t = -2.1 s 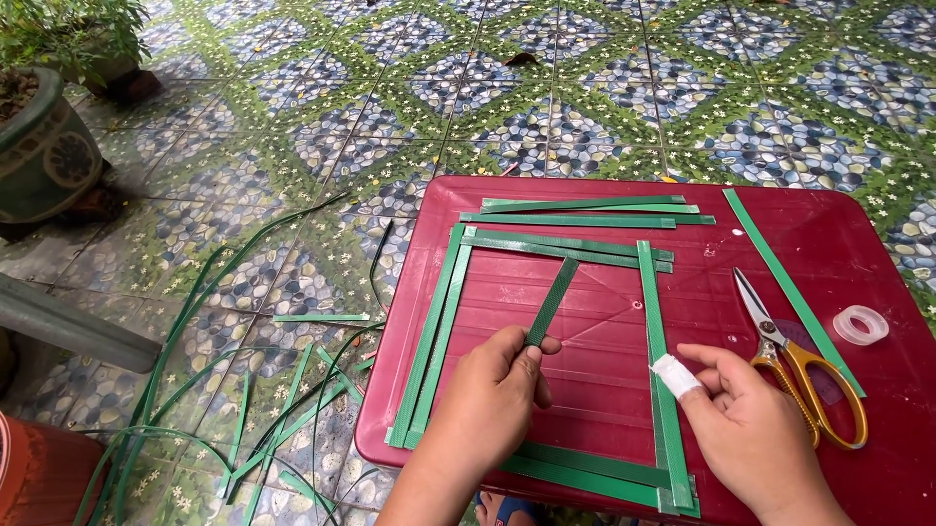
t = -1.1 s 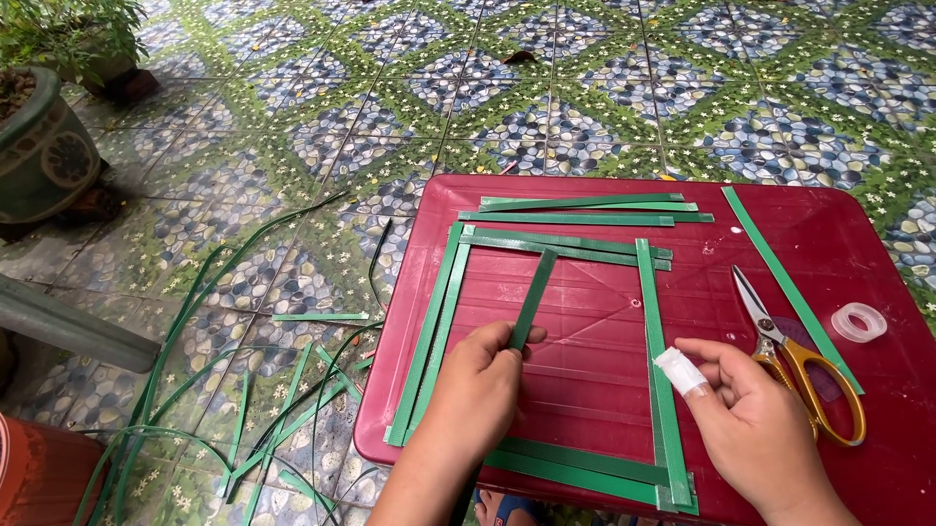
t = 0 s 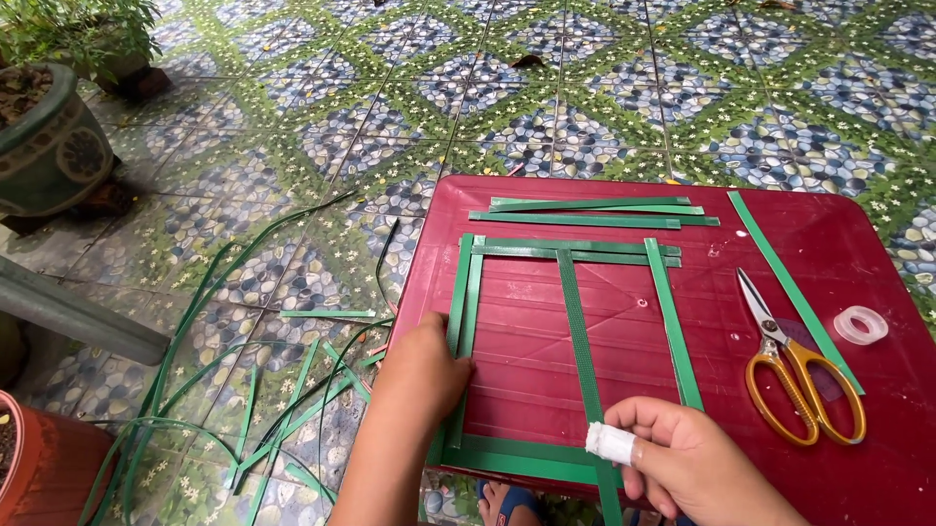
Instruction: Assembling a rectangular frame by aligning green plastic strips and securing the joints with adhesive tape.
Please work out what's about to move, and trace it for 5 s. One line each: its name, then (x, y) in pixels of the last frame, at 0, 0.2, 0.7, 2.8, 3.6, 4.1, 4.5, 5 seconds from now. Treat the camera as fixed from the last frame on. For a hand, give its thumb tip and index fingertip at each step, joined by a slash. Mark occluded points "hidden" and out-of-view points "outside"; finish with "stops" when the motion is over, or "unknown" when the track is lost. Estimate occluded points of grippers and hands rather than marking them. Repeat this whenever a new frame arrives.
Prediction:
dark green plastic strip: (586, 380) (590, 381) (721, 347) (699, 355) (705, 343) (703, 347) (716, 344) (671, 382)
taped green strip frame: (567, 355) (568, 356) (569, 357) (573, 356) (565, 356) (563, 355) (570, 356) (576, 337)
right hand: (623, 446)/(598, 441) (620, 441)/(602, 444) (729, 390)/(746, 410) (703, 394)/(714, 417) (713, 381)/(725, 411) (719, 391)/(720, 413) (725, 384)/(730, 406) (710, 414)/(678, 398)

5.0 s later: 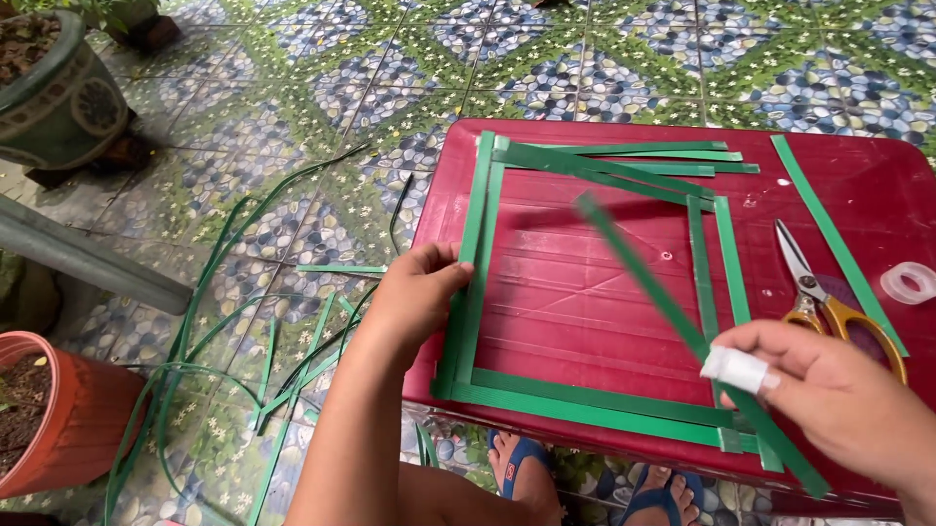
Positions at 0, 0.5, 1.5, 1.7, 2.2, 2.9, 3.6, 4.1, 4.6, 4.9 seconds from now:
dark green plastic strip: (698, 342) (601, 380) (602, 369) (602, 369) (603, 364) (604, 366) (608, 370) stops
left hand: (469, 267)/(468, 267) (467, 257)/(476, 259) (490, 293)/(474, 259) (489, 301)/(476, 258) (483, 289)/(473, 299) (489, 314)/(494, 298) (498, 334)/(493, 293) (487, 345)/(487, 290) (491, 330)/(477, 289) (486, 328)/(472, 286)
right hand: (739, 375)/(704, 359) (701, 401)/(656, 387) (680, 378)/(630, 360) (683, 379)/(633, 359) (689, 377)/(638, 360) (689, 379)/(638, 360) (681, 375)/(634, 361) (700, 356)/(668, 325) (697, 373)/(672, 343) (695, 375)/(669, 345)

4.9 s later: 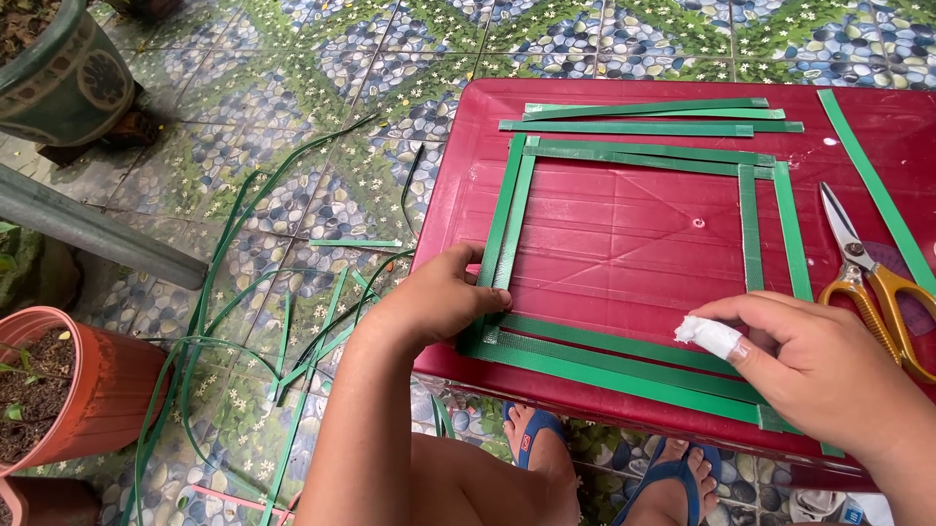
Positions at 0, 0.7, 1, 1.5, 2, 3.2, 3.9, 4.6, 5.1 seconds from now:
dark green plastic strip: (629, 346) (627, 349) (627, 348) (627, 348) (644, 353) (542, 328) (551, 333) (580, 343) (673, 370)
left hand: (508, 299)/(490, 256) (506, 300)/(486, 258) (505, 301)/(486, 258) (492, 296)/(479, 268) (629, 321)/(634, 290) (670, 347)/(709, 332) (689, 364)/(725, 359) (688, 377)/(749, 367) (656, 349)/(678, 330)
right hand: (730, 348)/(701, 316) (728, 345)/(700, 318) (728, 344)/(702, 318) (742, 326)/(723, 306) (840, 291)/(829, 274) (808, 311)/(787, 304) (814, 304)/(781, 294) (797, 301)/(774, 301) (806, 309)/(782, 297)

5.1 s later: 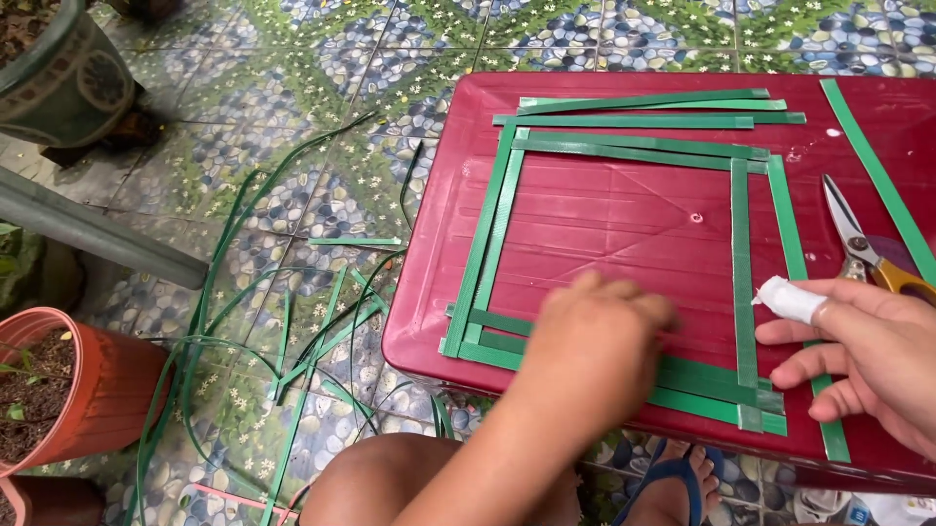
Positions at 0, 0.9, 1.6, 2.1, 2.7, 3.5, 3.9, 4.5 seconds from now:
dark green plastic strip: (665, 367) (641, 359) (638, 358) (638, 358) (569, 341) stops
left hand: (645, 345)/(669, 325) (632, 343)/(624, 339) (634, 352)/(613, 333) (638, 348)/(613, 335) (730, 414)/(743, 381) (724, 423)/(737, 380) (720, 423)/(720, 382) (724, 427)/(725, 380)
right hand: (802, 304)/(778, 292) (799, 304)/(782, 291) (790, 306)/(764, 291) (826, 295)/(798, 280) (815, 337)/(833, 329) (812, 333)/(826, 332) (801, 330)/(804, 324) (819, 323)/(816, 331)

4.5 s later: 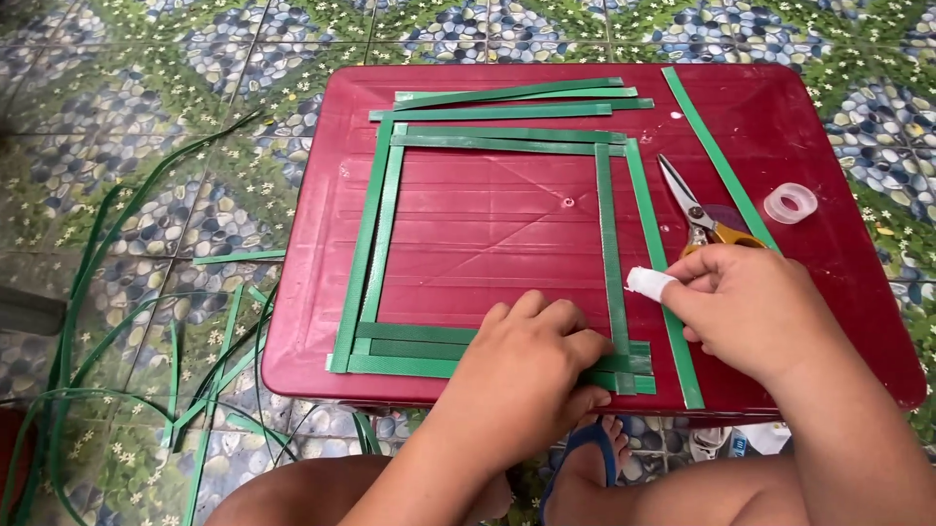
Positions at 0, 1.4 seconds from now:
left hand: (599, 399)/(597, 355) (623, 421)/(621, 334)

